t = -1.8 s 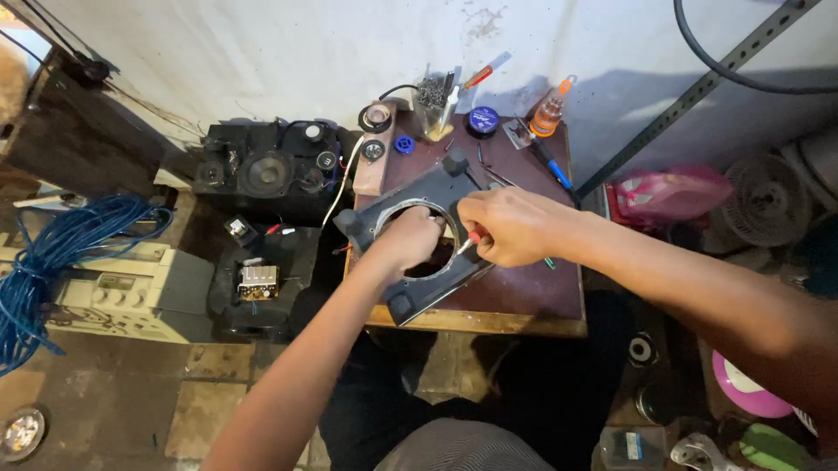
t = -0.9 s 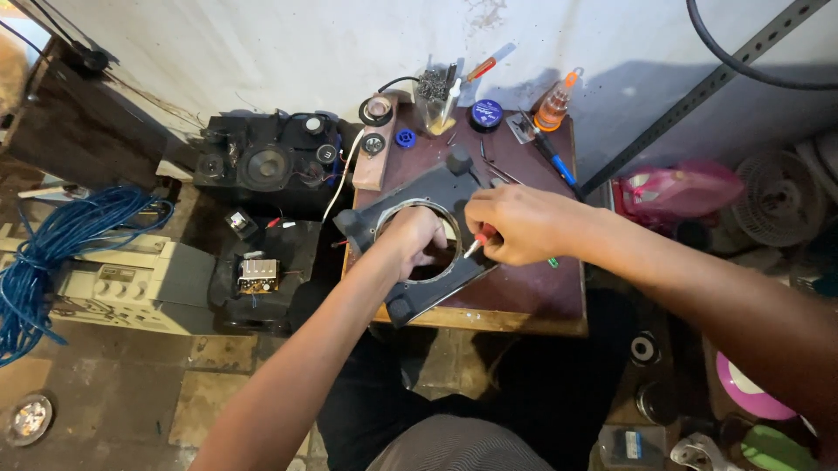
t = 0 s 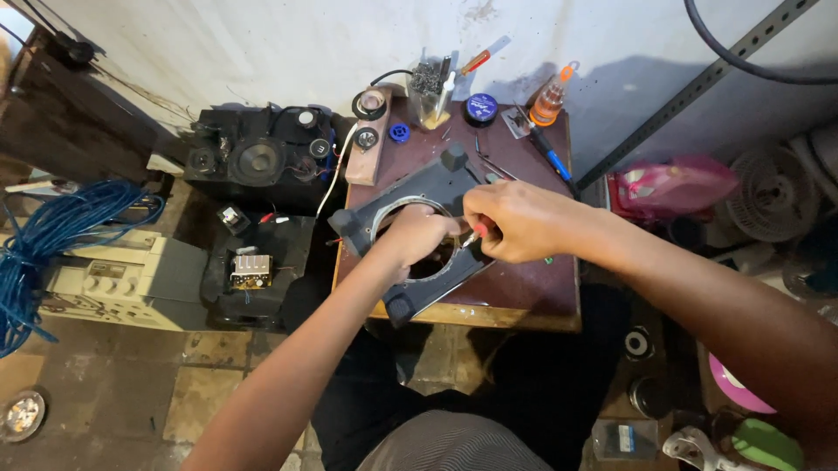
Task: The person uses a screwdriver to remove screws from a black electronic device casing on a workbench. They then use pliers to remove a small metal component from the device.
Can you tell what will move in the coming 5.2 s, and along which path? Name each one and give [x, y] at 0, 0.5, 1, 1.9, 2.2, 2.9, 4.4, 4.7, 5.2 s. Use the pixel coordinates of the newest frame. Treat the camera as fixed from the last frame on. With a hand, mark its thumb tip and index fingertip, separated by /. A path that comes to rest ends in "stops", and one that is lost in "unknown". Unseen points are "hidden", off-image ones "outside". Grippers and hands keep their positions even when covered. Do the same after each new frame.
left hand: [464, 236]/[450, 228] [456, 233]/[447, 227] [459, 223]/[455, 240] [460, 243]/[447, 223] [477, 219]/[457, 228] [473, 229]/[436, 222] [457, 215]/[433, 215] [451, 220]/[434, 213] [448, 217]/[434, 219]
right hand: [488, 236]/[484, 231] [490, 239]/[482, 231] [495, 234]/[485, 226] [495, 237]/[491, 229] [497, 234]/[492, 227] [497, 236]/[489, 231] [492, 234]/[494, 227] [489, 229]/[502, 223] [492, 235]/[490, 223]

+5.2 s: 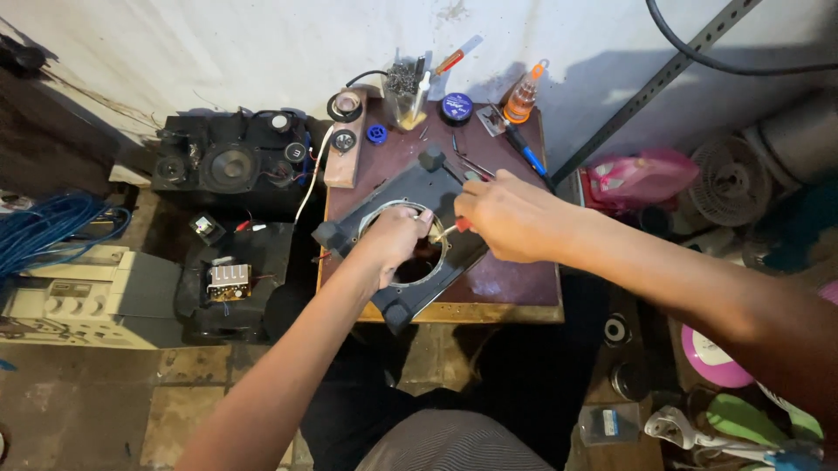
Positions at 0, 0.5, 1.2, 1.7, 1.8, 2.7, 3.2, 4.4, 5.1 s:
black speaker casing with round hole: [402, 241] [404, 239] [405, 242] [400, 237] [402, 238] [403, 233] [413, 226] [412, 237] [409, 240]
red-handled screwdriver: [460, 225] [459, 221] [464, 213] [465, 231] [467, 232] [472, 230] [512, 179] hidden hidden
left hand: [431, 214]/[417, 218] [438, 209]/[420, 213] [444, 216]/[425, 215] [428, 228]/[422, 234] [434, 231]/[421, 237] [426, 227]/[420, 228] [463, 246]/[469, 216] [468, 229]/[466, 228] [466, 240]/[468, 224]
right hand: [477, 231]/[473, 219] [468, 229]/[474, 218] [472, 223]/[483, 221] [475, 236]/[475, 228] [475, 241]/[477, 230] [476, 243]/[476, 228] [498, 194]/[506, 190] [496, 258]/[500, 256] [483, 265]/[476, 251]

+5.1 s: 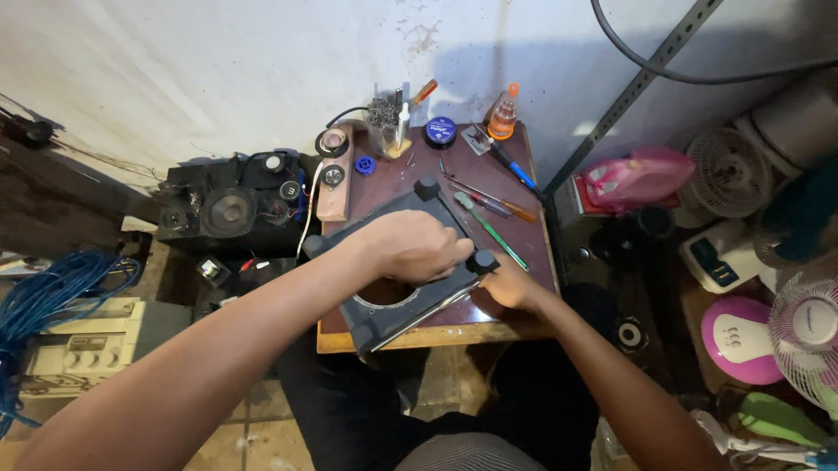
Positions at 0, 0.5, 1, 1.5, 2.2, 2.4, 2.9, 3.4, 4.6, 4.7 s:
left hand: [450, 265]/[451, 249] [448, 266]/[457, 250] [457, 265]/[454, 249] [457, 260]/[454, 246] [460, 257]/[455, 246] [461, 259]/[460, 248] [454, 265]/[459, 248] [445, 235]/[442, 225] unknown
right hand: [478, 284]/[470, 270] [476, 285]/[471, 275] [477, 284]/[472, 272] [474, 283]/[470, 268] [475, 284]/[473, 264] [474, 284]/[473, 263] [473, 283]/[473, 257] [470, 281]/[473, 250] [396, 274]/[388, 271] [393, 273]/[388, 272]

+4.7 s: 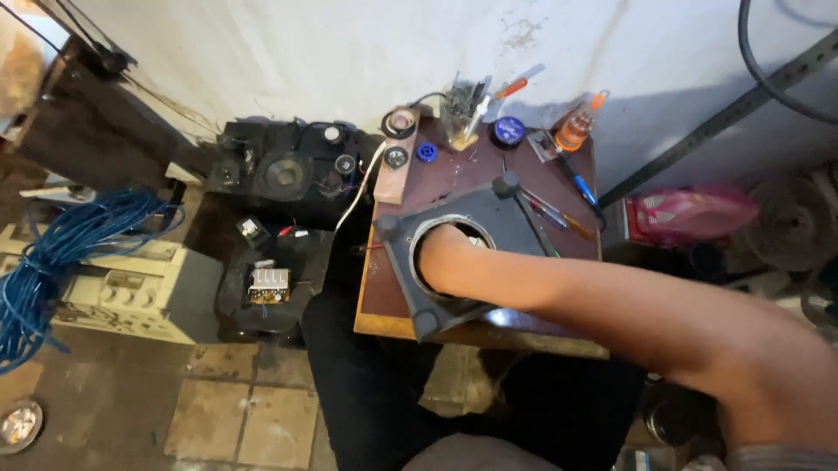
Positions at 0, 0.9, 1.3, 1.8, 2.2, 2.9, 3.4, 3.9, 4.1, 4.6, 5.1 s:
right hand: [445, 266]/[437, 264] [442, 274]/[443, 274] [437, 275]/[442, 276] [447, 285]/[444, 281] [461, 293]/[467, 300] [451, 294]/[449, 298] [553, 257]/[530, 248] [613, 273]/[616, 272] [589, 270]/[592, 272] [558, 257]/[561, 257] [537, 278]/[536, 269]

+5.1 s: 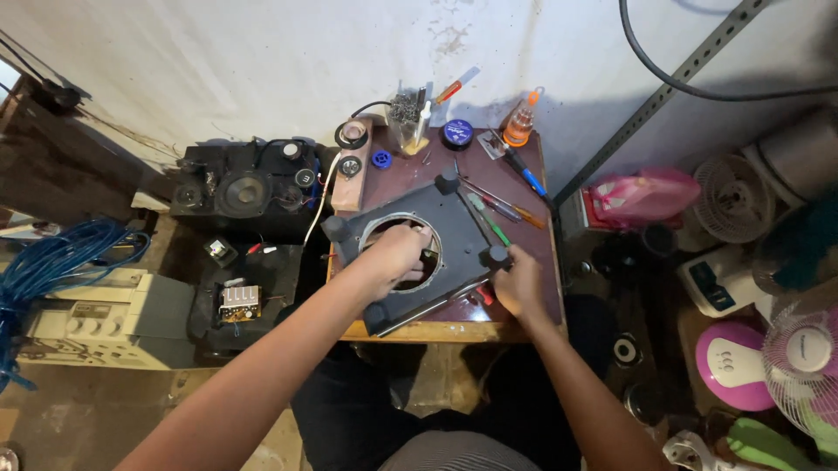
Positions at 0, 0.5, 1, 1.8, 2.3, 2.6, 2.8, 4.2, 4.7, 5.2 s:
black speaker casing with round hole: [411, 256] [410, 254] [408, 254] [411, 255] [405, 249] [397, 224] stops
small clear screwdriver with red collar: [500, 208] [500, 208] [500, 208] [500, 208] [500, 208] [500, 208] [500, 208] [536, 171] [532, 167] [506, 236]
left hand: [430, 230]/[409, 236] [449, 212]/[419, 232] [429, 226]/[402, 237] [461, 255]/[415, 233] [447, 272]/[428, 238] [430, 245]/[416, 215] [430, 240]/[411, 206] [434, 235]/[404, 204] stops
right hand: [496, 269]/[494, 261] [502, 267]/[497, 255] [497, 268]/[492, 264] [491, 265]/[488, 259] [494, 260]/[499, 257] [475, 279]/[484, 278] [463, 293]/[478, 285] [536, 165]/[540, 166] [529, 171]/[541, 168] [511, 246]/[518, 240]

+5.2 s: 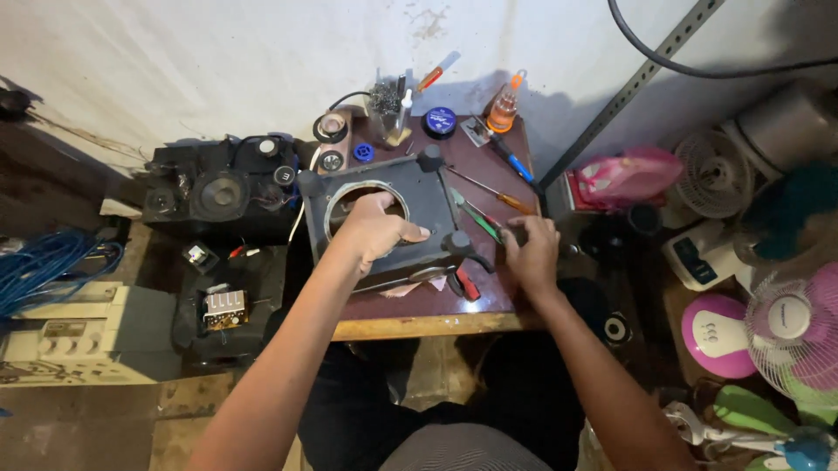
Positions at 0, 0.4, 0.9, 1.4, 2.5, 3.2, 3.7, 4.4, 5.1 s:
red-handled screwdriver: [466, 284] [461, 275] [515, 186] [437, 217] [414, 211] [434, 209] [437, 206] [434, 209] [437, 215]
right hand: [502, 235]/[509, 229] [462, 284]/[468, 278] [519, 192]/[534, 168] [446, 214]/[448, 197] [429, 220]/[432, 205] [440, 216]/[444, 208] [439, 215]/[448, 206] [442, 216]/[446, 213] [447, 219]/[453, 218]

